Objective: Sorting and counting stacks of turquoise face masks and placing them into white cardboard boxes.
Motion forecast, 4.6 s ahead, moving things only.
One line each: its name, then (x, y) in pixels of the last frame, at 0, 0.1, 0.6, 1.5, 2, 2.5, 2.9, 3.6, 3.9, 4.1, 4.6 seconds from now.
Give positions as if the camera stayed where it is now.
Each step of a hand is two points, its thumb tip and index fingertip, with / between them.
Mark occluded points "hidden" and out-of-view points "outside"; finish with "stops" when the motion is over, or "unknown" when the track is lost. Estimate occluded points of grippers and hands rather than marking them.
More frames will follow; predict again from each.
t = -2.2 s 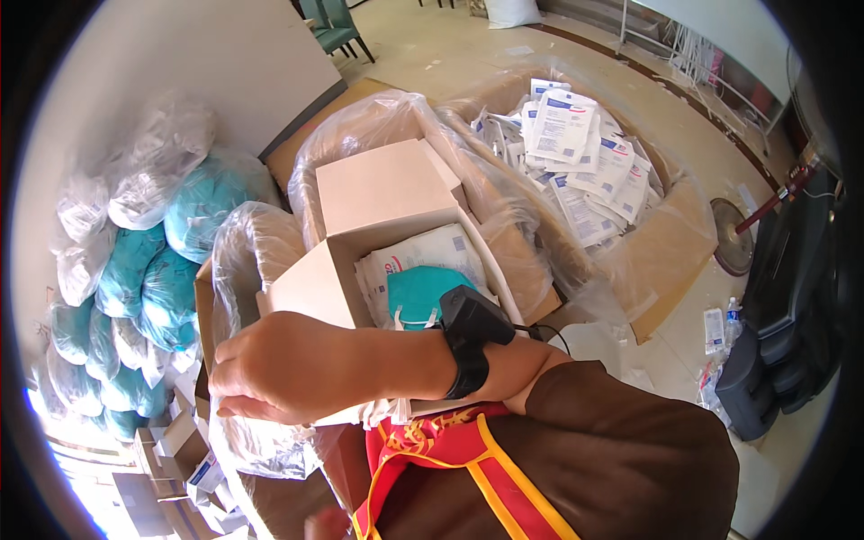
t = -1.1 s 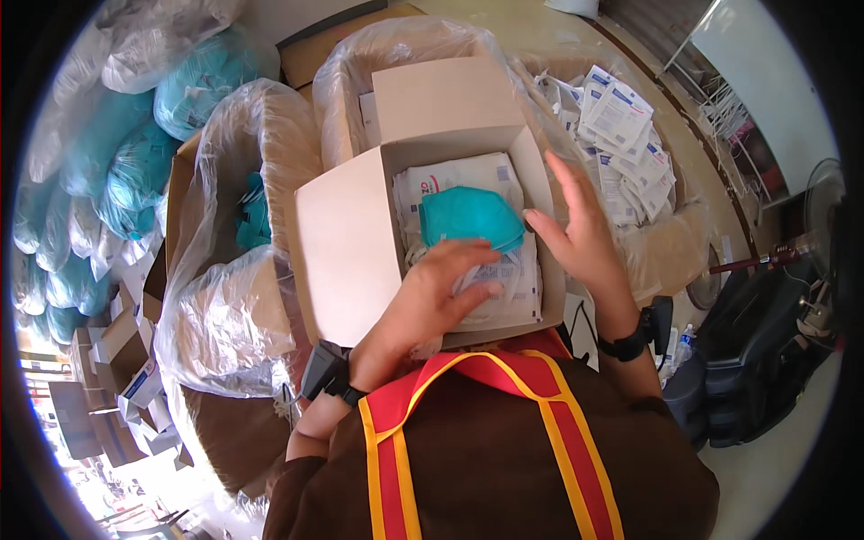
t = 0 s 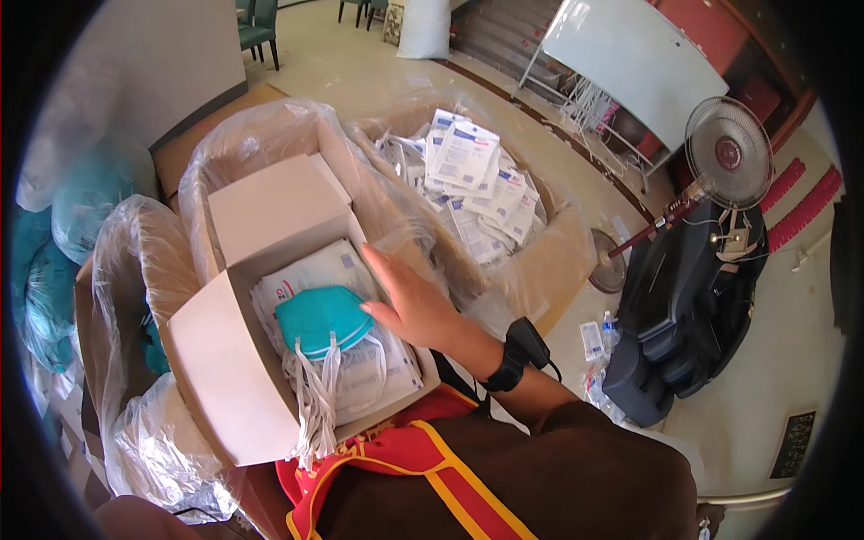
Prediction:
right hand: (370, 307)/(369, 246) (371, 308)/(370, 250) (367, 309)/(362, 259) (363, 305)/(357, 267) (370, 309)/(361, 275) (363, 289)/(355, 247) (377, 280)/(376, 259) (368, 287)/(361, 265) (386, 291)/(384, 256) (478, 325)/(478, 304) (495, 442)/(492, 438)

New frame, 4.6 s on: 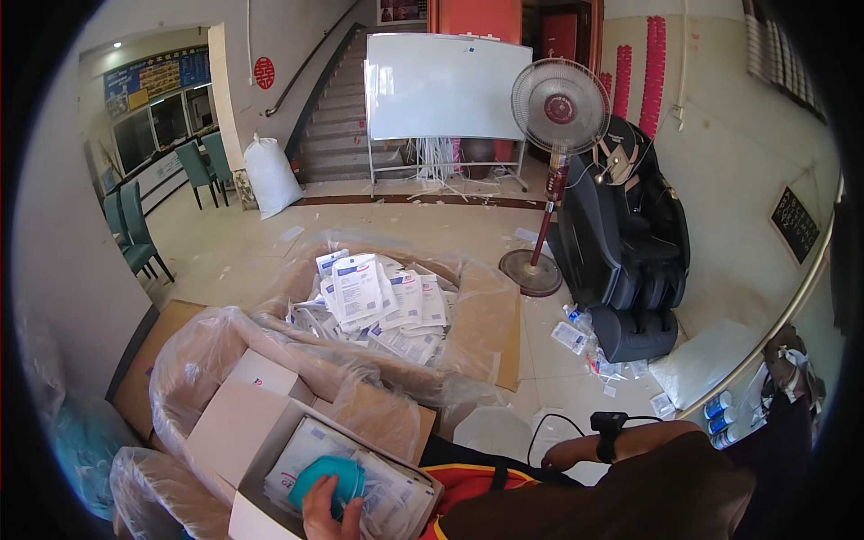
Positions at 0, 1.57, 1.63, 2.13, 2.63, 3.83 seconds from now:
left hand: (353, 504)/(329, 480) (347, 500)/(326, 478) (346, 499)/(326, 477) (330, 495)/(309, 476) (276, 441)/(245, 430) unknown
right hand: (548, 474)/(544, 473) (764, 170)/(726, 254) (689, 195)/(618, 239) (318, 455)/(328, 438) (275, 471)/(255, 456) (292, 472)/(268, 458)

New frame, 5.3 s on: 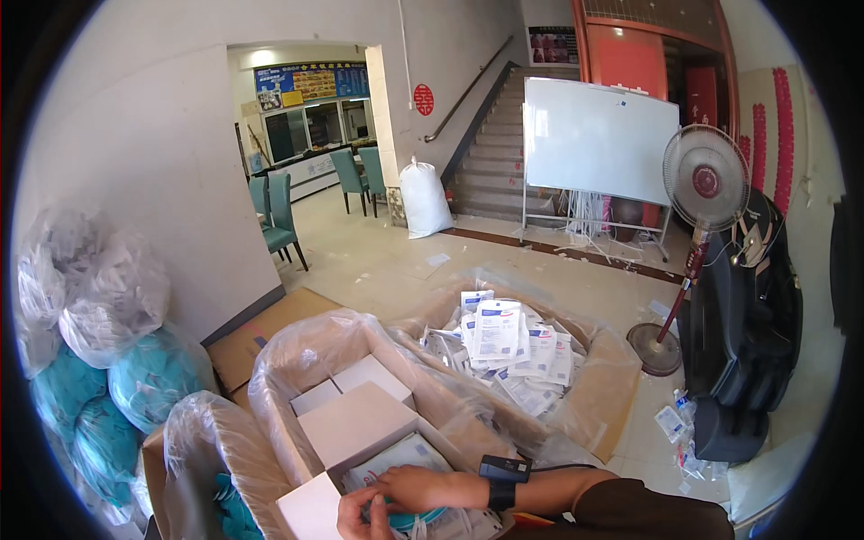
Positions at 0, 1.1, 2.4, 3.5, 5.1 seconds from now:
stack of turquoise face masks with white straps: (409, 514) (408, 504) (418, 526) (413, 464) (362, 459)
left hand: (378, 499)/(374, 492) (354, 509)/(356, 505) (347, 509)/(350, 505) (446, 511)/(386, 442) (404, 474)/(378, 436)
right hand: (388, 508)/(378, 492) (412, 504)/(392, 470) (436, 529)/(419, 509) (439, 468)/(429, 442) (401, 469)/(384, 391)

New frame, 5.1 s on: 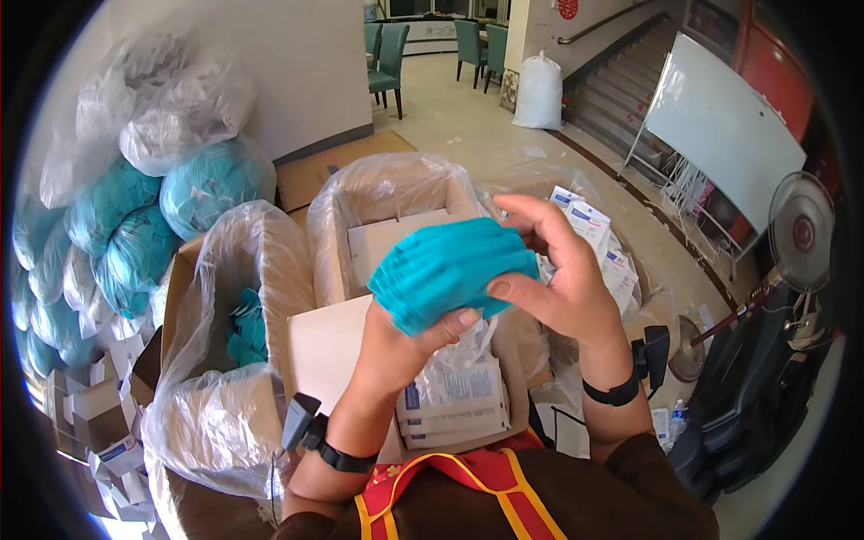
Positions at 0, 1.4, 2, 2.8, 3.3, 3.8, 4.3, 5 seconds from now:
stack of turquoise face masks with white straps: (452, 273) (453, 235) (330, 201) (467, 417) (474, 415) (478, 419) (467, 415) (441, 419)
left hand: (478, 315)/(465, 263) (472, 277)/(462, 240) (321, 225)/(349, 203) (420, 415)/(447, 385) (418, 407)/(448, 382) (427, 402)/(453, 377) (427, 398)/(433, 384) (400, 412)/(417, 384)
right hand: (481, 304)/(496, 213) (456, 332)/(441, 277) (476, 341)/(469, 350) (485, 366)/(477, 352) (489, 369)/(478, 352) (492, 371)/(478, 359) (501, 365)/(496, 359) (502, 402)/(518, 386)

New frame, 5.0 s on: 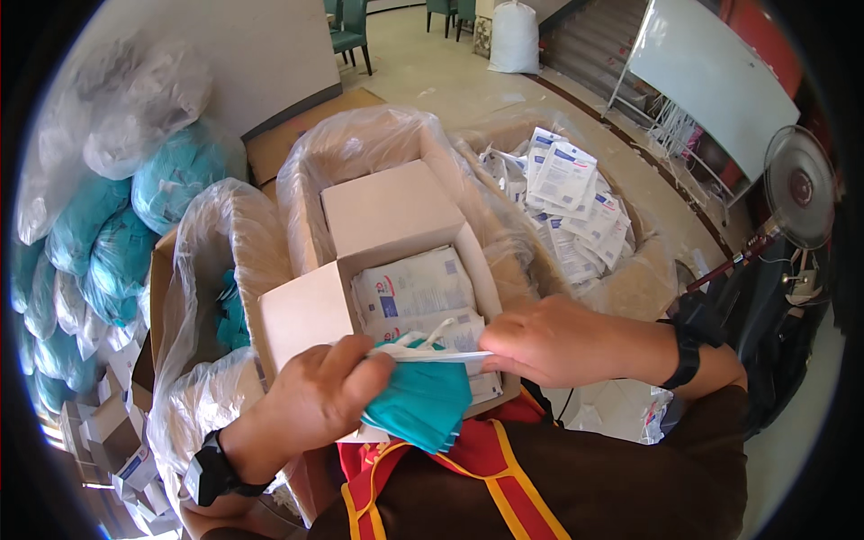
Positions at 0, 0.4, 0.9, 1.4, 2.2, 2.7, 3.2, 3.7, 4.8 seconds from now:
stack of turquoise face masks with white straps: (419, 397) (328, 375) (279, 345) (230, 329) (409, 404) (334, 360) (279, 330) (381, 374) (414, 387)
left hand: (375, 391)/(388, 361) (306, 372)/(298, 333) (268, 352)/(256, 321) (215, 338)/(210, 316) (378, 392)/(412, 392) (312, 359)/(315, 332) (264, 336)/(264, 312) (359, 383)/(393, 369) (383, 384)/(401, 366)
right hand: (486, 373)/(503, 354) (550, 401)/(566, 383) (585, 414)/(595, 400) (599, 380)/(599, 380) (444, 353)/(436, 339) (541, 371)/(549, 366) (617, 322)/(623, 332) (456, 328)/(453, 324) (435, 348)/(432, 334)

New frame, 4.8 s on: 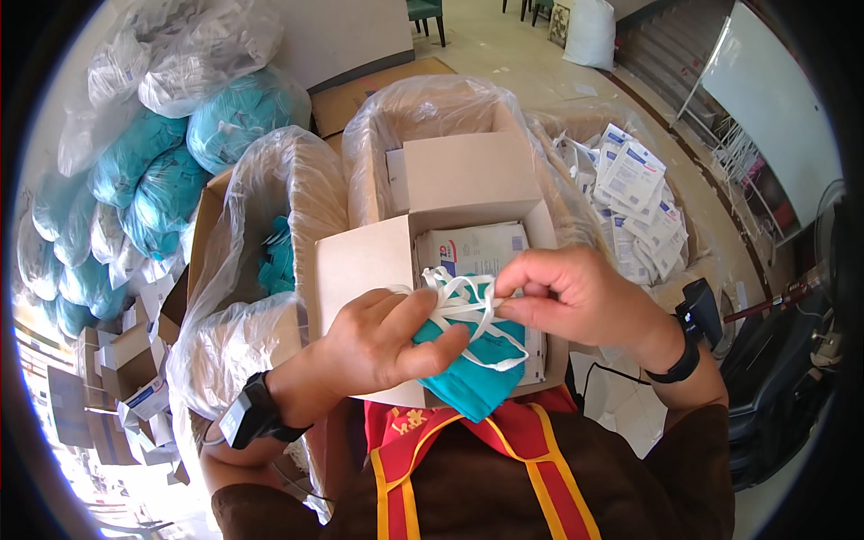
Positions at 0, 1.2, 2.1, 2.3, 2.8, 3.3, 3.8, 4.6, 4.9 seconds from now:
stack of turquoise face masks with white straps: (473, 356) (255, 191) (327, 229) (332, 208) (442, 318) (363, 269) (239, 154) (351, 83) (322, 75)
left hand: (437, 349)/(465, 332) (248, 217)/(268, 179) (346, 234)/(382, 211) (339, 216)/(394, 185) (395, 303)/(408, 256) (336, 271)/(338, 237) (228, 172)/(240, 139) (287, 131)/(375, 60) (286, 141)/(380, 66)
right hand: (503, 318)/(501, 304) (631, 267)/(619, 301) (445, 285)/(438, 244) (478, 258)/(477, 272) (535, 272)/(533, 278) (608, 364)/(610, 366) (658, 273)/(643, 307) (468, 228)/(450, 287) (478, 261)/(451, 324)

